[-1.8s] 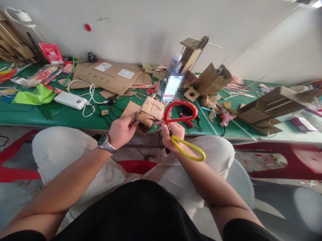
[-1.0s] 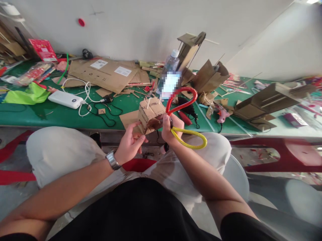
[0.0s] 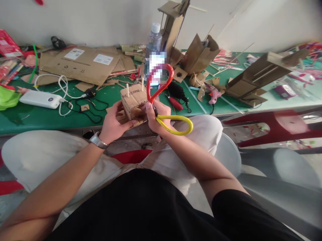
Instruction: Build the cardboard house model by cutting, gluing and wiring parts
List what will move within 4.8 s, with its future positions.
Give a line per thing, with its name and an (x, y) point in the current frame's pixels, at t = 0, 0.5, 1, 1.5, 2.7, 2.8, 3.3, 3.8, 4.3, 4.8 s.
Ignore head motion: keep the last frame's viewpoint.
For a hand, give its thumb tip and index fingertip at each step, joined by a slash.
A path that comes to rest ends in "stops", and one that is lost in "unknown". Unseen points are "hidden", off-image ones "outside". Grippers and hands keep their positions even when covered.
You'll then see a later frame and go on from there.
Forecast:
left hand: (137, 122)/(126, 101) (137, 122)/(126, 102) (137, 121)/(126, 102) (137, 121)/(127, 102) (138, 120)/(127, 101) (137, 120)/(127, 100) (129, 118)/(126, 96) stops
right hand: (147, 103)/(143, 110) (146, 104)/(143, 111) (144, 104)/(143, 112) (141, 105)/(143, 113) (144, 106)/(143, 113) (144, 106)/(143, 113) (144, 110)/(141, 113) (141, 112)/(137, 114) (139, 109)/(136, 113) (142, 109)/(138, 113)

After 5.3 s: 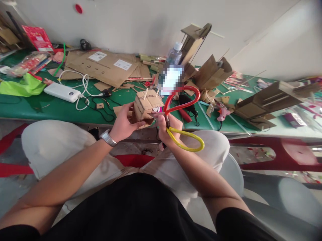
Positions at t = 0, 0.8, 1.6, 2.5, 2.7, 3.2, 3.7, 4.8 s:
small cardboard house model with sticks: (147, 106) (148, 107) (145, 104) (138, 99) stops
scissors with red and yellow handles: (168, 120) (165, 118) (176, 119) (192, 111) (195, 107) (221, 77) (207, 99) (200, 101)
left hand: (147, 124)/(137, 103) (148, 124)/(138, 107) (145, 121)/(134, 103) (132, 110)/(128, 97) (132, 111)/(127, 97) (102, 103)/(100, 96) (101, 102)/(102, 100) (101, 98)/(99, 98)
right hand: (160, 115)/(153, 116) (152, 113)/(153, 119) (165, 113)/(156, 116) (169, 104)/(168, 116) (172, 103)/(170, 116) (197, 91)/(198, 100) (197, 106)/(207, 108) (195, 95)/(197, 96)

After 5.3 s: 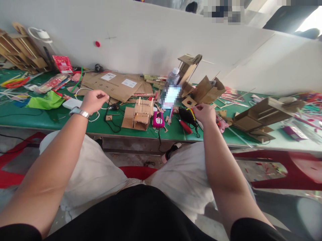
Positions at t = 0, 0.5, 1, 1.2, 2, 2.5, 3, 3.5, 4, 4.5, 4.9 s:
thin black cord: (111, 115) (111, 110) (113, 122) stops
left hand: (109, 97)/(107, 98) (102, 86)/(101, 87) (104, 93)/(102, 94) (84, 93)/(83, 92) (120, 122)/(117, 122) (120, 112)/(116, 114) (134, 127)/(124, 122) (144, 132)/(131, 130) (143, 131)/(144, 127) (144, 130)/(145, 128) (143, 128)/(141, 130)
right hand: (193, 108)/(194, 109) (193, 100)/(190, 100) (139, 138)/(139, 139) (141, 136)/(140, 137) (146, 135)/(145, 136) (145, 134)/(144, 135) (140, 137)/(140, 135) (139, 136)/(139, 133) (144, 127)/(146, 129) (141, 129)/(144, 131) (140, 131)/(142, 132)

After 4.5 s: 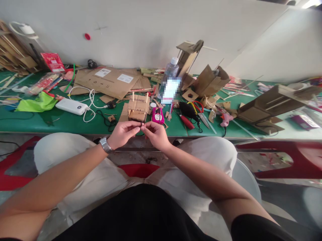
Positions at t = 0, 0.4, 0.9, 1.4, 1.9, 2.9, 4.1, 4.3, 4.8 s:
left hand: (142, 128)/(143, 126) (141, 127)/(139, 128) (141, 124)/(139, 125) (139, 119)/(136, 123) (141, 119)/(138, 122) (144, 128)/(141, 129) (134, 120)/(132, 126) (135, 120)/(133, 125) (134, 116)/(132, 127)
right hand: (138, 128)/(142, 129) (138, 130)/(140, 131) (144, 127)/(140, 124) (142, 122)/(141, 123) (143, 122)/(141, 123) (144, 126)/(141, 126) (142, 123)/(136, 119) (142, 123)/(136, 119) (141, 125)/(135, 122)

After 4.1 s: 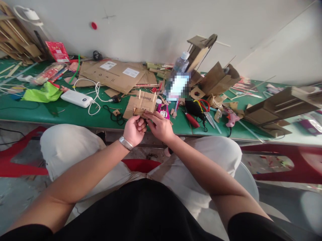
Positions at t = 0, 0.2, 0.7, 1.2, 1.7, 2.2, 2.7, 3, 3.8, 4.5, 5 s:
red-handled craft knife: (192, 120) (192, 120) (192, 120) (192, 120) (189, 117) (175, 118) (164, 119) (159, 119) (150, 116) (146, 115) (145, 115)
left hand: (140, 116)/(138, 121) (140, 115)/(139, 121) (141, 111)/(138, 122) (140, 111)/(136, 122) (143, 112)/(138, 123) (147, 111)/(141, 123) (146, 110)/(142, 123) (146, 111)/(142, 123) stops
right hand: (148, 119)/(142, 115) (148, 119)/(142, 115) (147, 121)/(141, 117) (200, 107)/(200, 109) (187, 121)/(188, 118) (170, 119)/(166, 115) (161, 120)/(160, 117) (158, 120)/(156, 118) (155, 121)/(152, 120) (152, 120)/(149, 119) (151, 119)/(150, 116)

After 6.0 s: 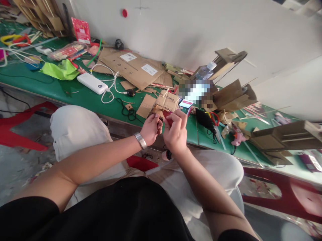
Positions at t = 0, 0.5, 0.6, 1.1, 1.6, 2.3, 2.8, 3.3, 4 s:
small cardboard house model with sticks: (166, 104) (166, 104) (165, 104) (164, 103) (163, 104) (162, 103) (160, 105) (158, 104) (157, 101)
red-handled craft knife: (168, 116) (168, 116) (169, 116) (170, 117) (179, 120) (165, 132) (159, 135) (161, 133) (165, 128)
left hand: (161, 112)/(157, 120) (161, 111)/(158, 120) (161, 111)/(158, 119) (160, 111)/(157, 118) (163, 109)/(154, 118) (153, 113)/(144, 117) (156, 115)/(157, 99) (159, 110)/(156, 97) (162, 104)/(153, 92)
right hand: (165, 120)/(165, 117) (165, 120)/(167, 117) (166, 120)/(167, 117) (166, 120)/(168, 115) (177, 122)/(184, 123) (166, 127)/(159, 130) (157, 128)/(152, 128) (159, 131)/(158, 129) (162, 130)/(162, 123)

